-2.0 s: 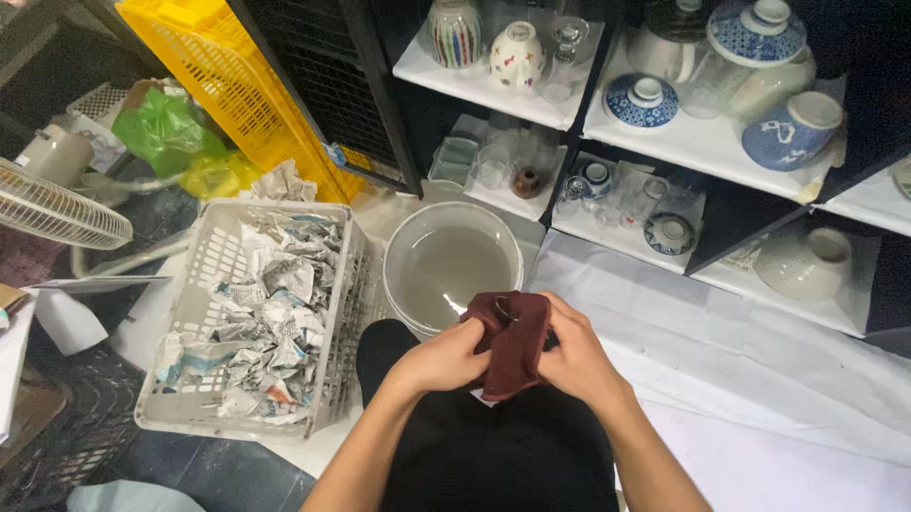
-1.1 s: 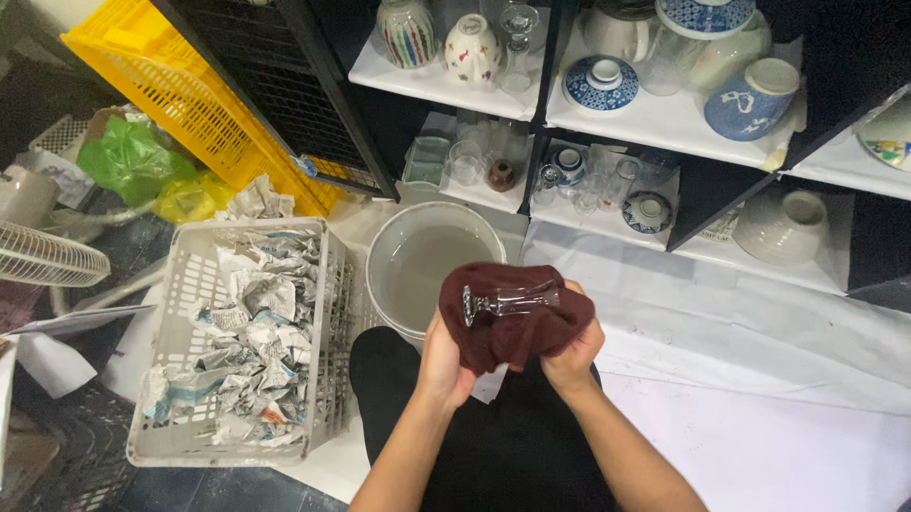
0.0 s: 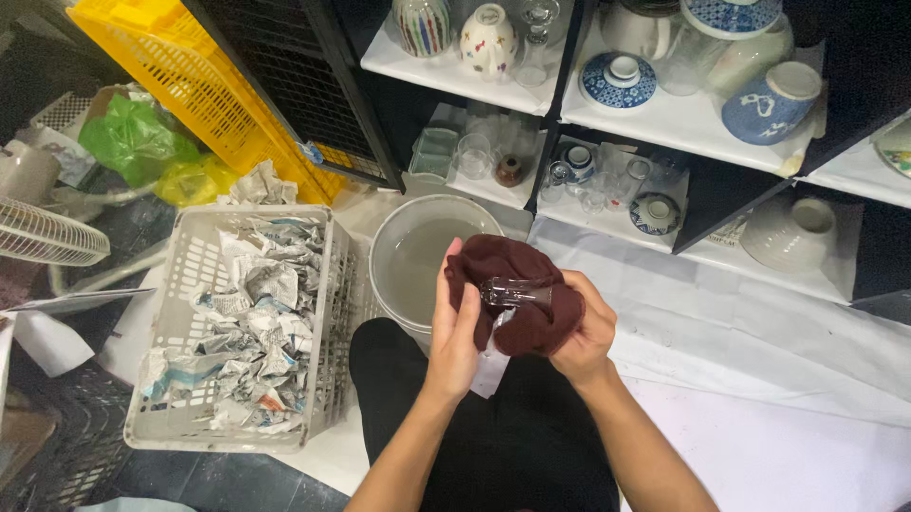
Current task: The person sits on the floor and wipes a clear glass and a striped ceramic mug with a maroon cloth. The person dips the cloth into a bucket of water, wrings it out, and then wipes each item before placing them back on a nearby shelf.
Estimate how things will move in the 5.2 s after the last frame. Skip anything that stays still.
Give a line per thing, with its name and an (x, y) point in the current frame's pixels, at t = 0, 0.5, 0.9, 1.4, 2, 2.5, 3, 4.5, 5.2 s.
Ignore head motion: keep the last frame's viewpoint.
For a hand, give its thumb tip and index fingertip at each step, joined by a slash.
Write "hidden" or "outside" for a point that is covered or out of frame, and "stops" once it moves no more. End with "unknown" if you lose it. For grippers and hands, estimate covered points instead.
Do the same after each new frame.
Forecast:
maroon cloth: (512, 296) (528, 306) (517, 311) (503, 310) (496, 313) (500, 302) (501, 306) (510, 320) (504, 340)
small clear stemmed glass: (512, 293) (500, 291) (490, 286) (496, 304) (496, 294) (511, 288) (512, 295) (490, 308) (487, 330)
left hand: (471, 284)/(462, 239) (460, 283)/(453, 260) (451, 268)/(450, 257) (462, 273)/(470, 267) (465, 274)/(468, 264) (410, 262)/(436, 242) (416, 257)/(439, 238) (452, 298)/(467, 284) (446, 273)/(453, 298)
right hand: (527, 310)/(540, 287) (528, 324)/(543, 273) (514, 322)/(521, 285) (505, 340)/(499, 313) (502, 327)/(491, 306) (526, 317)/(521, 299) (528, 324)/(525, 301) (507, 348)/(492, 324) (502, 364)/(480, 338)

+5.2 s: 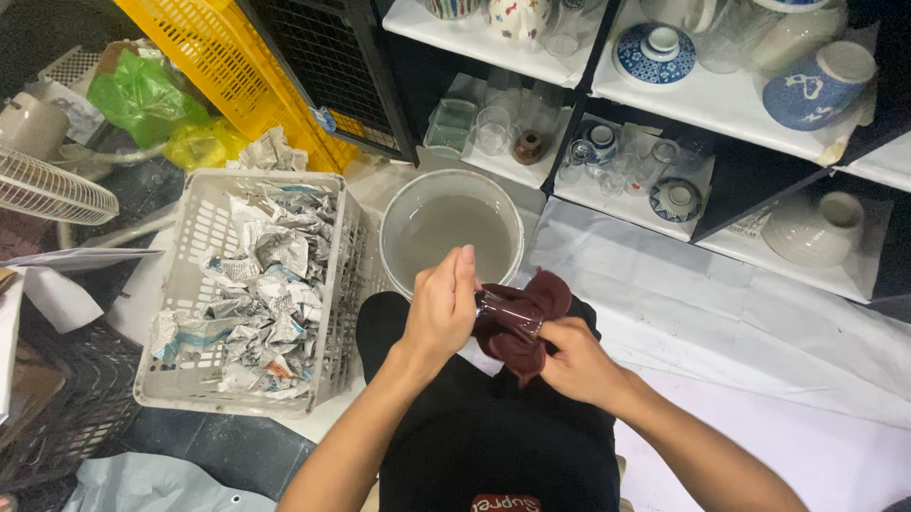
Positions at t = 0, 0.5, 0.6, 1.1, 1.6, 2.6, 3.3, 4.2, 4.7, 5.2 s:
maroon cloth: (521, 324) (511, 349) (505, 339) (514, 317) (516, 329) (539, 314) (534, 333) (521, 307) (495, 330) (528, 294)
small clear stemmed glass: (505, 313) (498, 316) (497, 313) (495, 313) (499, 319) (470, 312) (498, 343) (473, 295) (508, 301) (573, 268)
left hand: (468, 252)/(473, 279) (458, 274)/(468, 288) (452, 271)/(474, 280) (463, 244)/(472, 293) (463, 257)/(468, 281) (394, 268)/(436, 287) (450, 288)/(465, 310) (424, 252)/(449, 286) (466, 276)/(504, 278) (460, 296)/(488, 273)
right hand: (518, 349)/(496, 322) (520, 368)/(494, 348) (511, 364)/(493, 347) (526, 342)/(508, 319) (527, 354)/(521, 352) (555, 327)/(520, 283) (518, 360)/(525, 304) (498, 341)/(519, 299) (487, 335)/(499, 288) (561, 277)/(564, 282)

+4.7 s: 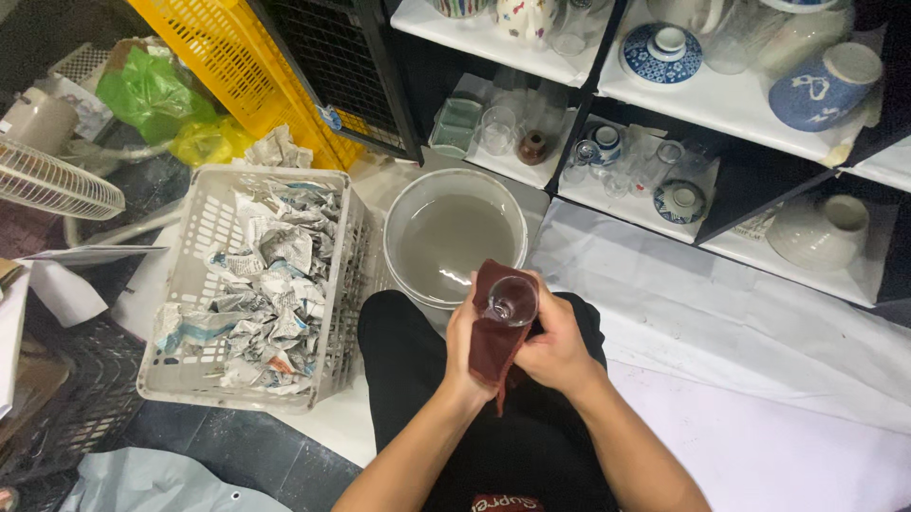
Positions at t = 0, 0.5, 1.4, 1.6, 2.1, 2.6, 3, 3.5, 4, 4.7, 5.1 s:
maroon cloth: (497, 330) (531, 294) (525, 302) (524, 301) (528, 304) (504, 329) (489, 330) (505, 313) (504, 319) (517, 330) (548, 319)
small clear stemmed glass: (510, 302) (576, 269) (579, 249) (581, 245) (567, 270) (560, 320) (541, 328) (521, 352) (540, 302) (481, 290) (523, 337)
left hand: (468, 276)/(506, 279) (462, 295)/(491, 273) (457, 343)/(466, 334) (457, 358)/(463, 353) (466, 342)/(504, 351) (436, 357)/(442, 342) (433, 338)/(446, 314) (479, 323)/(483, 303) (477, 318)/(484, 311) (497, 307)/(503, 298) (526, 330)/(535, 340)
right hand: (489, 335)/(501, 288) (564, 278)/(566, 283) (531, 279)/(541, 257) (529, 277)/(534, 265) (545, 298)/(546, 246) (541, 334)/(540, 291) (528, 342)/(532, 292) (508, 341)/(499, 307) (504, 324)/(507, 290) (510, 333)/(518, 304) (529, 328)/(541, 289)

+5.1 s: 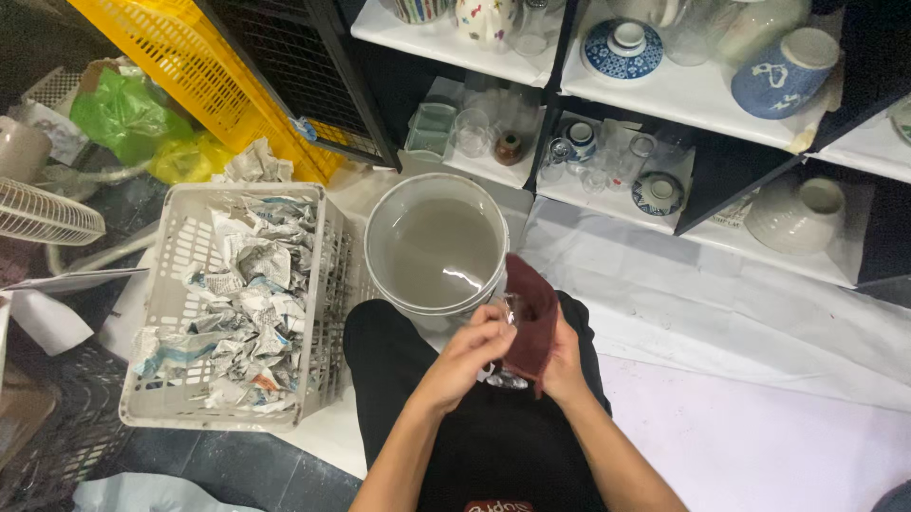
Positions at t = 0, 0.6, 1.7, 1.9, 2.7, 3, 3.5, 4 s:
maroon cloth: (531, 321) (543, 308) (517, 330) (508, 319) (502, 266) (507, 282) (509, 291) (529, 278)
small clear stemmed glass: (505, 341) (501, 328) (497, 306) (487, 298) (463, 234) (472, 240) (533, 296) (499, 299)
left hand: (508, 335)/(518, 344) (501, 330)/(516, 334) (476, 344)/(474, 284) (469, 331)/(461, 279) (491, 290)/(510, 283) (474, 293)/(494, 276) (464, 341)/(467, 309) (496, 334)/(485, 300)
right hand: (512, 332)/(522, 292) (552, 301)/(540, 292) (512, 338)/(522, 297) (508, 326)/(513, 291) (485, 245)/(489, 228) (499, 250)/(502, 236) (559, 260)/(531, 269) (542, 257)/(530, 262)

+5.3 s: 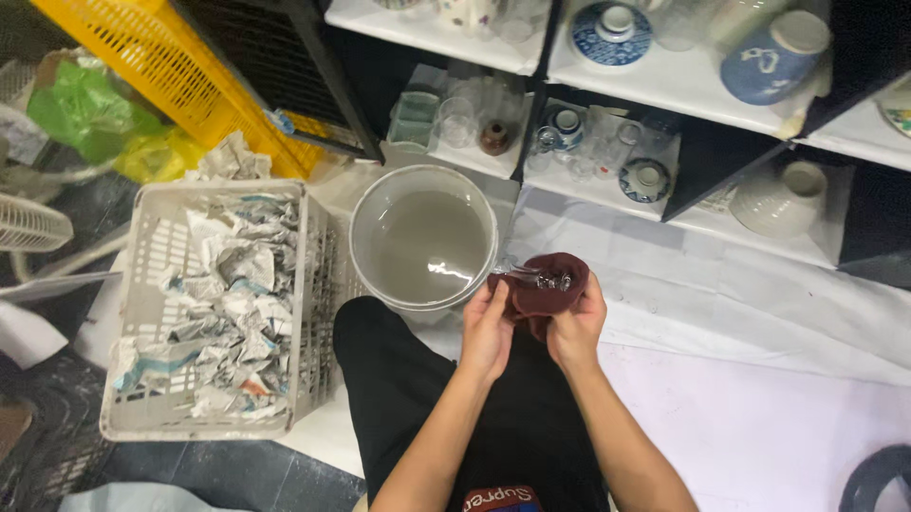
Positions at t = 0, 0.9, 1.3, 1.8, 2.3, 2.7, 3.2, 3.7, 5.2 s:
maroon cloth: (544, 289) (551, 285) (536, 303) (535, 299) (524, 320) (518, 321) (515, 323) (508, 321) (438, 298)
small clear stemmed glass: (530, 274) (555, 257) (559, 261) (573, 199) (552, 168) (554, 165) (566, 164) stops
left hand: (500, 285)/(516, 279) (508, 264)/(529, 263) (513, 271)/(535, 266) (515, 276)/(529, 266) (497, 301)/(515, 283) (491, 306)/(502, 287) (488, 307)/(501, 290) (481, 302)/(497, 284) (418, 283)/(413, 282)
right hand: (544, 289)/(558, 261) (534, 269)/(597, 244) (536, 277)/(547, 246) (551, 210)/(570, 194) (537, 185)/(554, 178) (539, 182)/(558, 179) (573, 182)/(586, 163) (576, 174)/(575, 172) (446, 300)/(444, 293)

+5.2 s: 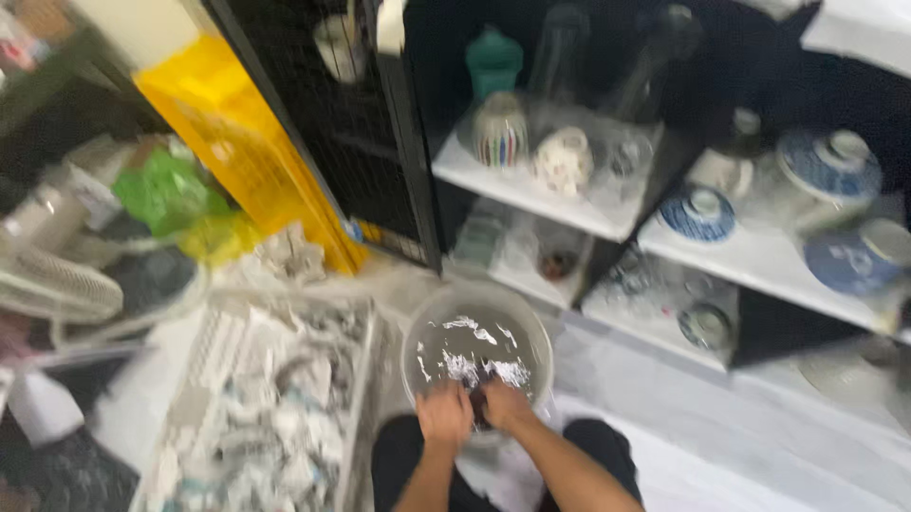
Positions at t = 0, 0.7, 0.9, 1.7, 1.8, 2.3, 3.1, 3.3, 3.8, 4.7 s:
maroon cloth: (478, 405) (485, 406) (489, 396) (481, 313) (480, 316) (488, 316) (475, 327) (475, 345) (469, 330) (489, 317)
left hand: (463, 390)/(456, 387) (469, 397)/(456, 383) (469, 400)/(458, 377) (470, 316)/(460, 299) (465, 308)/(456, 290) (486, 301)/(498, 280) (460, 344)/(453, 310) (471, 369)/(463, 317) (472, 347)/(470, 327) (476, 337)/(462, 312)
right hand: (486, 406)/(483, 397) (486, 389)/(487, 384) (490, 369)/(492, 363) (505, 308)/(506, 305) (520, 307)/(517, 307) (476, 345)/(511, 295) (495, 339)/(496, 316) (491, 353)/(481, 329) (478, 345)/(477, 315) (482, 340)/(497, 309)

